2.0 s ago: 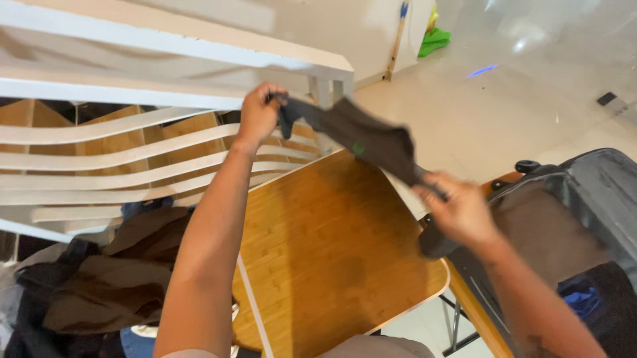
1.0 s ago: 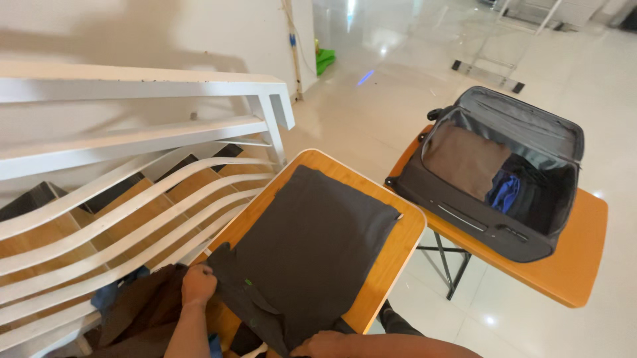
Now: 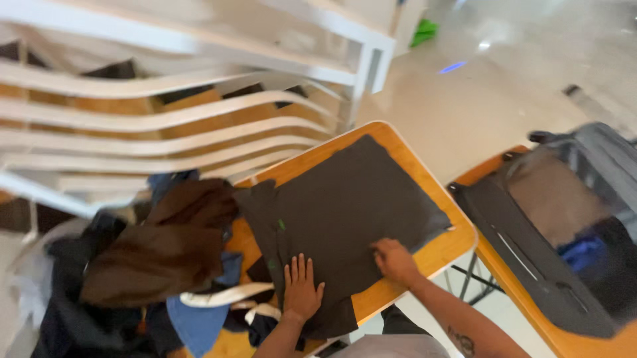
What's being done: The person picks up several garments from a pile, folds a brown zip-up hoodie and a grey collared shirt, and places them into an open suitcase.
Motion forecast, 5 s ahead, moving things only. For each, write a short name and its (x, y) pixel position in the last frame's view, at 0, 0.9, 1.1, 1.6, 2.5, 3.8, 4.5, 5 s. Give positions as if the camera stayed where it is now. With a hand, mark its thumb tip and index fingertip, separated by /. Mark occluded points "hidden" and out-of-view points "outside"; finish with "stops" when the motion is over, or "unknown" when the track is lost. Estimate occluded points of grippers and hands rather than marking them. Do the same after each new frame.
grey collared shirt: (343, 219) (350, 222) (354, 221) (352, 221) (344, 220) (336, 209) stops
left hand: (322, 283)/(307, 260) (312, 299)/(294, 286) (306, 294)/(282, 288) (256, 320)/(257, 325) (340, 324)/(330, 344) (284, 320)/(281, 308) (294, 302)/(274, 311) (277, 306)/(272, 313)
right hand: (377, 255)/(373, 246) (403, 233)/(400, 210) (407, 233)/(403, 210) (408, 228)/(403, 205) (435, 241)/(415, 223) (415, 177)/(417, 169) (413, 174)/(418, 173) (420, 183)/(424, 185)

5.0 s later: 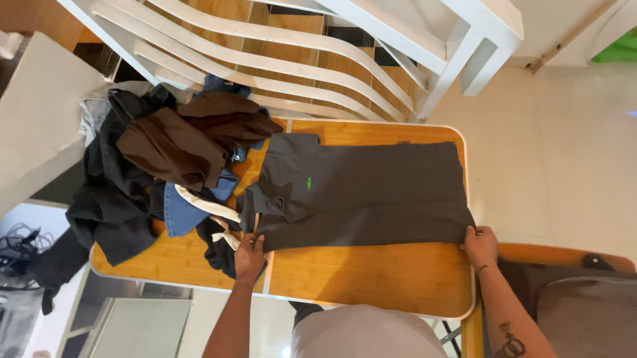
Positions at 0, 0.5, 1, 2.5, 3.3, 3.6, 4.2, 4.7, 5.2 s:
grey collared shirt: (360, 195) (360, 221) (360, 230) (360, 229) (358, 232) (360, 228) (362, 232) (357, 243) (353, 246)
left hand: (262, 238)/(257, 240) (260, 243)/(253, 241) (266, 240)/(267, 214) (292, 253)/(288, 228) (274, 223)/(269, 205) (276, 171)/(272, 151) (291, 165)/(294, 160) (275, 210)/(278, 205) (274, 236)/(279, 220)
right hand: (470, 227)/(474, 231) (473, 276)/(479, 279) (456, 277)/(468, 263) (401, 275)/(418, 253) (441, 241)/(454, 224) (451, 206)/(456, 186) (454, 208)/(454, 196) (455, 239)/(459, 228) (454, 254)/(459, 243)

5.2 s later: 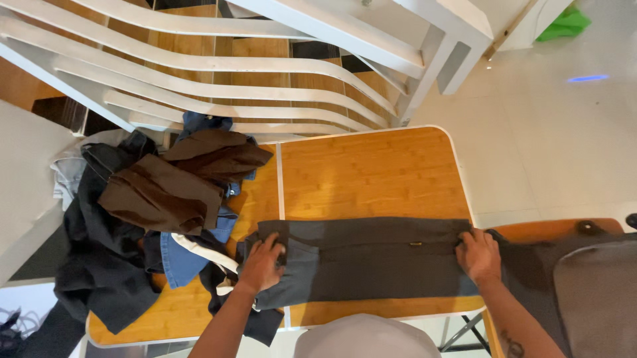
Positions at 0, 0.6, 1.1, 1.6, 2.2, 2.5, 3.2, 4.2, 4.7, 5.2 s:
grey collared shirt: (363, 261) (358, 261) (361, 261) (363, 260) (395, 248) (390, 250) (347, 256) (346, 250) (344, 250) (336, 262)
left hand: (280, 268)/(283, 251) (281, 258)/(279, 250) (308, 276)/(298, 251) (310, 275)/(297, 252) (356, 270)/(336, 245) (361, 260)/(345, 243) (280, 253)/(298, 255) (302, 230)/(294, 215) (300, 249)/(296, 239) (298, 287)/(290, 279)
right hand: (460, 248)/(462, 236) (429, 245)/(431, 227) (455, 242)/(482, 239) (454, 235)/(470, 239) (488, 205)/(500, 205) (447, 205)/(457, 201) (291, 262)/(296, 245) (328, 299)/(316, 281) (345, 306)/(344, 291) (371, 311)/(364, 293)

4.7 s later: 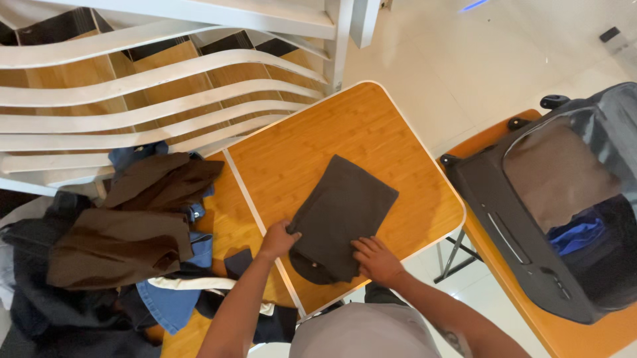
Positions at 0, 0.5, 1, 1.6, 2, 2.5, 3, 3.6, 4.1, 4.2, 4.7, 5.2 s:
grey collared shirt: (341, 219) (338, 232) (334, 228) (363, 206) (366, 222) (354, 221) (335, 219) (335, 212) (337, 214) (335, 212) (336, 209) (335, 206)
left hand: (300, 234)/(292, 227) (312, 269)/(301, 266) (307, 278)/(319, 257) (321, 237)/(335, 223) (337, 227)/(343, 203) (328, 229)/(331, 205) (340, 262)/(341, 235) (341, 267)/(338, 266) (355, 271)/(350, 268) (350, 265)/(347, 265) (346, 258)/(344, 256) (345, 249)/(339, 249)
right hand: (361, 268)/(355, 255) (386, 262)/(374, 249) (381, 270)/(371, 254) (392, 261)/(390, 246) (347, 282)/(339, 263) (376, 259)/(381, 234) (370, 279)/(360, 260) (377, 249)/(378, 243) (377, 242)/(372, 237) (378, 246)/(369, 239) (369, 250)/(359, 241) (359, 242)/(355, 234)

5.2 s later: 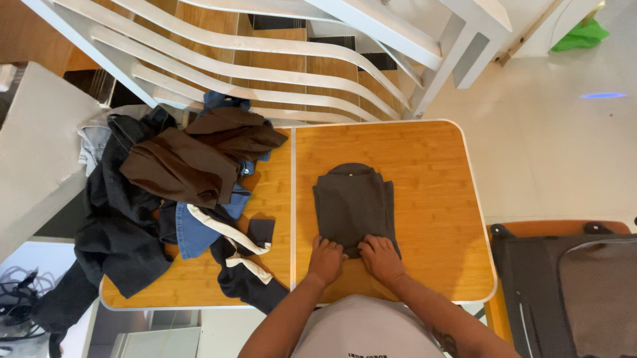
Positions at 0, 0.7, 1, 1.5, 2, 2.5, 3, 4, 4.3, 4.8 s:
grey collared shirt: (354, 212) (354, 209) (352, 208) (351, 205) (355, 215) (355, 225) (358, 222) (358, 218) (359, 222) (355, 231)
left hand: (345, 254)/(340, 252) (344, 260)/(341, 247) (338, 252)/(338, 242) (335, 238)/(334, 234) (335, 250)/(337, 241) (339, 256)/(339, 249) (343, 262)/(346, 242) (348, 255)/(351, 230) (342, 242)/(347, 229) (346, 251)/(349, 230)
right hand: (361, 254)/(360, 246) (362, 255)/(364, 240) (364, 254)/(362, 237) (362, 242)/(360, 229) (362, 239)/(360, 235) (362, 262)/(363, 244) (362, 252)/(365, 239) (365, 241)/(363, 227) (365, 249)/(363, 228) (368, 247)/(365, 227)

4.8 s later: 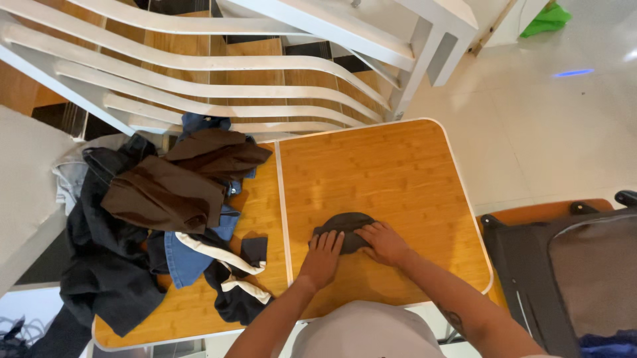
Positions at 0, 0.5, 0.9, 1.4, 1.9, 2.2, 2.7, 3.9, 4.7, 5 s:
grey collared shirt: (346, 235) (347, 251) (349, 273) (430, 284) (581, 311) outside outside (597, 212) hidden hidden
folded brown hoodie: (595, 273) (595, 273) (595, 273) (595, 273) (595, 273) (595, 273) (595, 273) (586, 231) (590, 229) (579, 229)
left hand: (339, 257)/(341, 235) (331, 262)/(331, 247) (334, 265)/(347, 250) (413, 306)/(412, 281) (561, 344)/(544, 307) (582, 262)/(583, 246) (600, 248)/(602, 226) (562, 253)/(596, 231) (580, 234)/(594, 208) (587, 237)/(603, 208)
right hand: (361, 250)/(356, 230) (356, 273)/(354, 248) (357, 287)/(358, 267) (456, 289)/(443, 270) (587, 307)/(577, 294) outside outside (592, 242)/(622, 222) (614, 263)/(597, 250) (592, 248)/(603, 249)

